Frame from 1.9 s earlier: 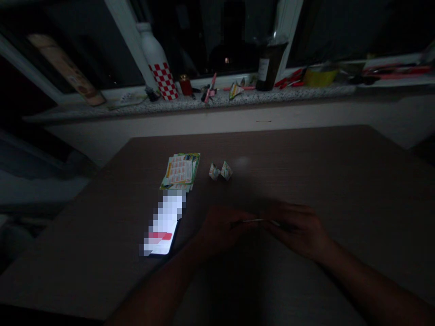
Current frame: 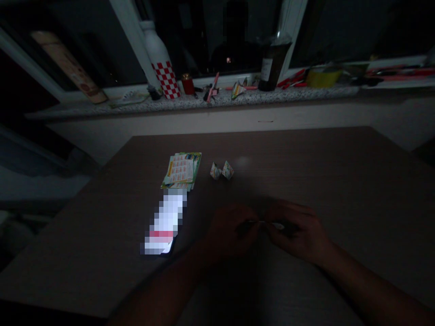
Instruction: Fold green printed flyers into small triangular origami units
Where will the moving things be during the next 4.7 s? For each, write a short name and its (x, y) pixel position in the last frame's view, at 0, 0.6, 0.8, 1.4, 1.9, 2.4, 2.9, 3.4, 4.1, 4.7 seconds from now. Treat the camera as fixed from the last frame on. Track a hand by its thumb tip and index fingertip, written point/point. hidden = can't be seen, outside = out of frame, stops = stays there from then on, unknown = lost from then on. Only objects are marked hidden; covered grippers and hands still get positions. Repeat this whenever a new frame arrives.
folded triangular green flyer unit: (264, 223) (264, 224) (263, 221) (263, 228) (263, 221) (263, 218) (263, 217) (262, 216) (260, 220) (261, 213)
left hand: (258, 226)/(258, 224) (255, 227)/(255, 226) (255, 225)/(255, 224) (257, 230)/(258, 229) (256, 225)/(255, 223) (255, 220)/(255, 220) (255, 218)/(254, 223) (254, 219)/(255, 213) (259, 220)/(259, 224) (252, 205)/(254, 210)
right hand: (266, 225)/(266, 226) (274, 225)/(276, 229) (270, 226)/(270, 226) (268, 230)/(268, 234) (268, 224)/(266, 224) (266, 224)/(263, 225) (265, 221)/(263, 219) (268, 220)/(265, 218) (267, 218)/(255, 215) (262, 222)/(256, 206)

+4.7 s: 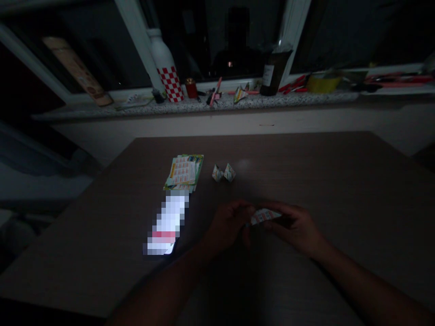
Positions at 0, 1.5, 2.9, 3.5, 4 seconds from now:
folded triangular green flyer unit: (263, 216) (255, 216) (216, 171) stops
left hand: (254, 207)/(256, 212) (256, 217)/(254, 217) (216, 186)/(217, 183) (212, 185)/(207, 179) (218, 187)/(217, 172)
right hand: (264, 224)/(259, 208) (265, 218)/(264, 212) (221, 174)/(221, 177) (218, 172)/(220, 177) (216, 175)/(219, 176)

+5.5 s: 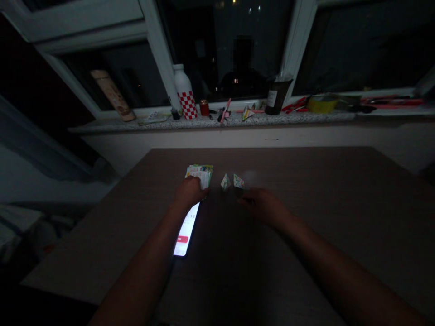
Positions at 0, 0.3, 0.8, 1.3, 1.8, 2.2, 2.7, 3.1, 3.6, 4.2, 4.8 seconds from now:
green printed flyer: (197, 175) (196, 176) (196, 175) (235, 180) (265, 219) stops
left hand: (208, 188)/(200, 184) (209, 190)/(202, 190) (201, 185)/(200, 188) (232, 198)/(230, 199) (253, 206)/(245, 202) (261, 215)/(255, 214) (259, 214)/(255, 215) stops
right hand: (240, 202)/(241, 205) (241, 204)/(241, 207) (243, 205)/(245, 211) (248, 214)/(247, 188) (268, 216)/(266, 205) (265, 218)/(266, 209) (270, 216)/(268, 206) stops

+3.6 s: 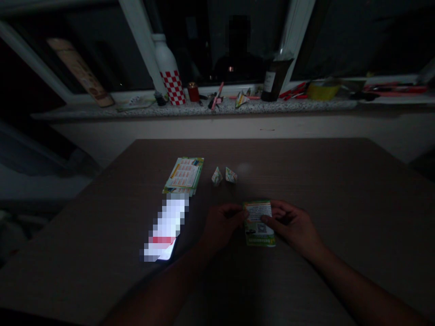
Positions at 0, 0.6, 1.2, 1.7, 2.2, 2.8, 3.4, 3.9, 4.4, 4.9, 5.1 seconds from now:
green printed flyer: (259, 224) (259, 223) (258, 222) (259, 223) (259, 223) (255, 222) (249, 224) (249, 224) (250, 224) (250, 224) (249, 218)
left hand: (249, 213)/(247, 214) (249, 213)/(248, 214) (248, 213)/(248, 214) (248, 213)/(248, 214) (248, 213)/(248, 214) (245, 210)/(245, 212) (239, 210)/(241, 212) (240, 211)/(241, 212) (240, 211)/(240, 212) (240, 211)/(241, 213) (238, 206)/(239, 208)
right hand: (262, 217)/(262, 206) (262, 218)/(262, 206) (262, 217)/(262, 204) (263, 217)/(262, 206) (262, 218)/(262, 206) (263, 217)/(263, 204) (263, 215)/(262, 203) (260, 221)/(257, 217) (264, 236)/(259, 214) (266, 240)/(260, 203) (263, 231)/(261, 199)

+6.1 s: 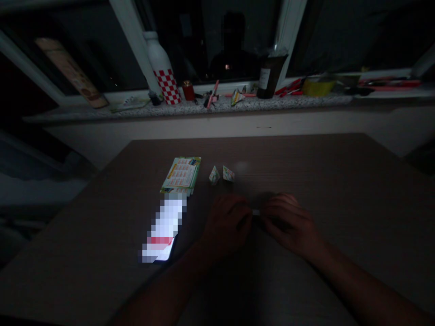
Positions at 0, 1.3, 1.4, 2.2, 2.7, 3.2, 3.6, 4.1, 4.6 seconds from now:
left hand: (249, 217)/(253, 214) (251, 222)/(252, 223) (248, 220)/(251, 221) (233, 213)/(235, 210) (244, 217)/(246, 216) (252, 223)/(253, 225) (243, 218)/(245, 218) (241, 216)/(240, 217) (237, 206)/(235, 208)
right hand: (265, 219)/(261, 216) (263, 225)/(261, 226) (265, 224)/(262, 225) (275, 215)/(274, 216) (268, 221)/(265, 216) (261, 222)/(261, 224) (274, 214)/(275, 216) (277, 209)/(278, 208) (272, 208)/(273, 189)

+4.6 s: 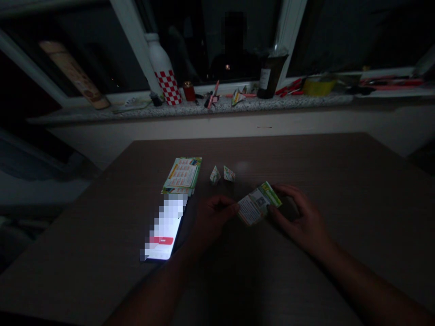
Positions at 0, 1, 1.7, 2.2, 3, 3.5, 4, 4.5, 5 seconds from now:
green printed flyer: (258, 204) (260, 219) (259, 222) (257, 222) (254, 221) (254, 221) (254, 221) stops
left hand: (238, 206)/(236, 207) (252, 222)/(248, 213) (252, 219)/(252, 219) (250, 218)/(251, 219) (249, 217)/(250, 219) (247, 216)/(248, 217) (247, 217)/(248, 218) (251, 224)/(251, 214) (253, 226)/(256, 225)
right hand: (273, 208)/(273, 189) (260, 224)/(257, 213) (260, 226)/(258, 216) (263, 220)/(260, 214) (264, 220)/(261, 221) (267, 219)/(265, 218) (268, 220)/(265, 218) (268, 225)/(263, 223) (262, 230)/(256, 229)

